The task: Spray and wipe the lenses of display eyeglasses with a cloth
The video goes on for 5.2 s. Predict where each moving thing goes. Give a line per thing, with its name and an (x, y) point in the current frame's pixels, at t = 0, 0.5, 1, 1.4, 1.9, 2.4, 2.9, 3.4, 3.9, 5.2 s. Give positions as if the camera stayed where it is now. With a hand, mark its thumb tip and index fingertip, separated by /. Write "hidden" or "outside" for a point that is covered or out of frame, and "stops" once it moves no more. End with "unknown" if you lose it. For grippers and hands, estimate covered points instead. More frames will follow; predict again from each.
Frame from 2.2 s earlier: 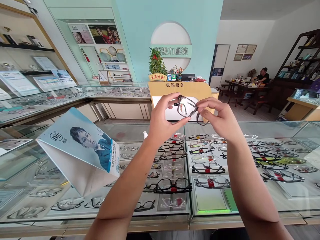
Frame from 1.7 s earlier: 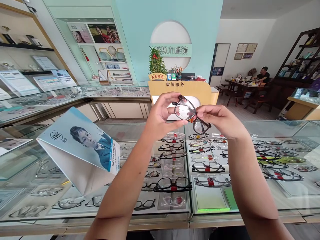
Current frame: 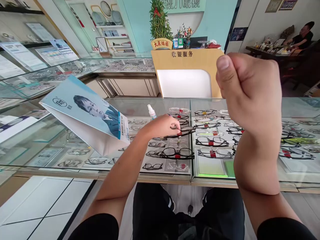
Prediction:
dark-framed eyeglasses with red tag: (174, 126) (174, 126) (174, 126) (178, 127) (179, 126) (173, 104) (176, 107) (179, 107) (178, 106) (176, 101)
left hand: (180, 132)/(178, 133) (176, 138)/(176, 140) (178, 137)/(177, 140) (178, 129)/(178, 128) (178, 128)/(179, 128) (175, 105)/(174, 106) (181, 110)/(179, 111) (183, 112)/(180, 112) (181, 109)/(179, 109) (179, 107)/(177, 108)
right hand: (216, 55)/(221, 94) (183, 84)/(211, 104) (181, 87)/(220, 106) (176, 92)/(219, 107) (176, 99)/(226, 105) (181, 84)/(212, 106) (182, 116)/(186, 117) (182, 115)/(187, 119) (201, 106)/(201, 103) (200, 113)/(201, 100)

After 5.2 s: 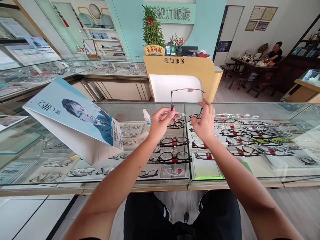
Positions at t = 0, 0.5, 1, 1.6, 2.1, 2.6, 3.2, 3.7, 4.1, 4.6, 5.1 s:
dark-framed eyeglasses with red tag: (174, 105) (175, 108) (180, 112) (182, 112) (186, 110) (185, 110) (183, 112) (177, 118) (181, 114) (185, 111) (185, 112)
small white spray bottle: (147, 117) (147, 117) (147, 117) (147, 117) (147, 117) (147, 117) (154, 116) (165, 119) (167, 120) (166, 119) (145, 113)
left hand: (176, 111)/(173, 112) (178, 113)/(174, 114) (182, 120)/(177, 120) (178, 117)/(173, 116) (152, 111)/(141, 103) (155, 116)/(151, 115) (140, 97)/(155, 119) (167, 107)/(169, 124) (169, 108)/(171, 124) (167, 108)/(168, 121) (151, 115)/(147, 112)
right hand: (195, 117)/(196, 104) (183, 121)/(184, 111) (178, 125)/(175, 117) (177, 124)/(175, 120) (180, 121)/(177, 115) (180, 121)/(176, 115) (178, 122)/(176, 121) (176, 124)/(169, 128) (180, 120)/(172, 121) (184, 116)/(176, 116) (184, 116)/(177, 116)

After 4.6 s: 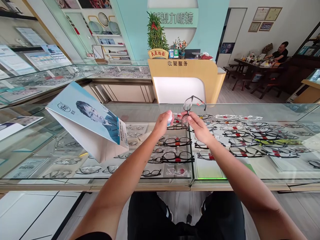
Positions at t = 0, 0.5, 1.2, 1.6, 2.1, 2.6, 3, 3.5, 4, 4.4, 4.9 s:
small white spray bottle: (170, 119) (149, 114) stops
beige cleaning cloth: (145, 138) (145, 138) (145, 138) (150, 136) (149, 133) (173, 120) (172, 120) (177, 127) (175, 127) (172, 126) (176, 130)
left hand: (170, 109)/(172, 122) (155, 116)/(151, 113) (146, 110)/(143, 108) (155, 140)/(149, 135) (153, 122)/(147, 122) (166, 109)/(162, 109) (167, 106)/(165, 109) (178, 128)/(176, 125) (179, 117)/(173, 122) (174, 114)/(175, 108) (178, 118)/(175, 118)

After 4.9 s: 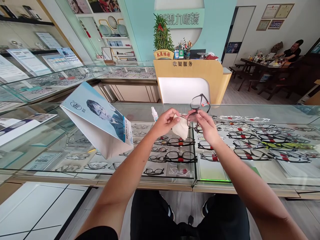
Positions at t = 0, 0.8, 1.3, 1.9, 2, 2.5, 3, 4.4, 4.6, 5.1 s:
dark-framed eyeglasses with red tag: (196, 111) (197, 111) (195, 110) (196, 112) (197, 112) (196, 111) (199, 110) (188, 118) stops
beige cleaning cloth: (181, 128) (181, 129) (181, 127) (187, 127) (187, 127) (186, 127) (186, 126) (179, 114) (179, 114) (184, 112)
left hand: (182, 118)/(179, 118) (180, 117)/(175, 119) (179, 114)/(174, 118) (183, 119)/(181, 121) (183, 121)/(181, 123) (183, 120)/(176, 123) (182, 116)/(177, 117) (178, 111)/(171, 113) (180, 112)/(172, 114) (185, 115)/(182, 117)
right hand: (196, 113)/(188, 115) (196, 113)/(189, 117) (197, 116)/(187, 119) (195, 114)/(189, 120) (196, 113)/(189, 120) (196, 113)/(188, 120) (198, 112)/(190, 117) (186, 121)/(183, 128) stops

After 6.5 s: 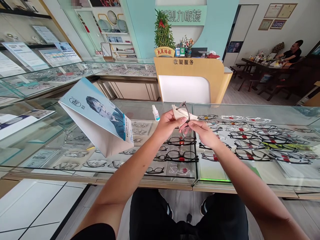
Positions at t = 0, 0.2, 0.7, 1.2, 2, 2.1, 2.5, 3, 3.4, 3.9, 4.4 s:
left hand: (189, 118)/(185, 118) (186, 115)/(182, 118) (178, 108)/(181, 107) (184, 112)/(183, 122) (184, 118)/(174, 108) (184, 116)/(173, 108) (184, 112)/(177, 110) (188, 118)/(185, 116) (190, 119)/(182, 116) (179, 109)/(177, 120) (191, 121)/(184, 116)

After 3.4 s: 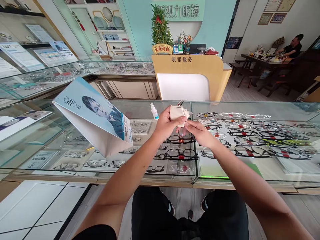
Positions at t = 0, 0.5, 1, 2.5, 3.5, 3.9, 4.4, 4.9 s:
dark-framed eyeglasses with red tag: (183, 118) (182, 119) (184, 117) (192, 110) stops
beige cleaning cloth: (178, 114) (175, 112) (180, 113) (187, 121) (186, 123) stops
left hand: (189, 117)/(180, 114) (177, 107)/(175, 118) (190, 119)/(182, 114) (190, 117)/(194, 114) (191, 116)/(193, 120) (195, 122)/(192, 124) (196, 129)/(193, 120) (196, 128)/(193, 120)
right hand: (183, 123)/(178, 133) (183, 122)/(179, 133) (186, 119)/(183, 132) (195, 112)/(190, 121) (192, 114)/(186, 124) (189, 114)/(180, 118) (193, 111)/(184, 117) (193, 112)/(184, 117)

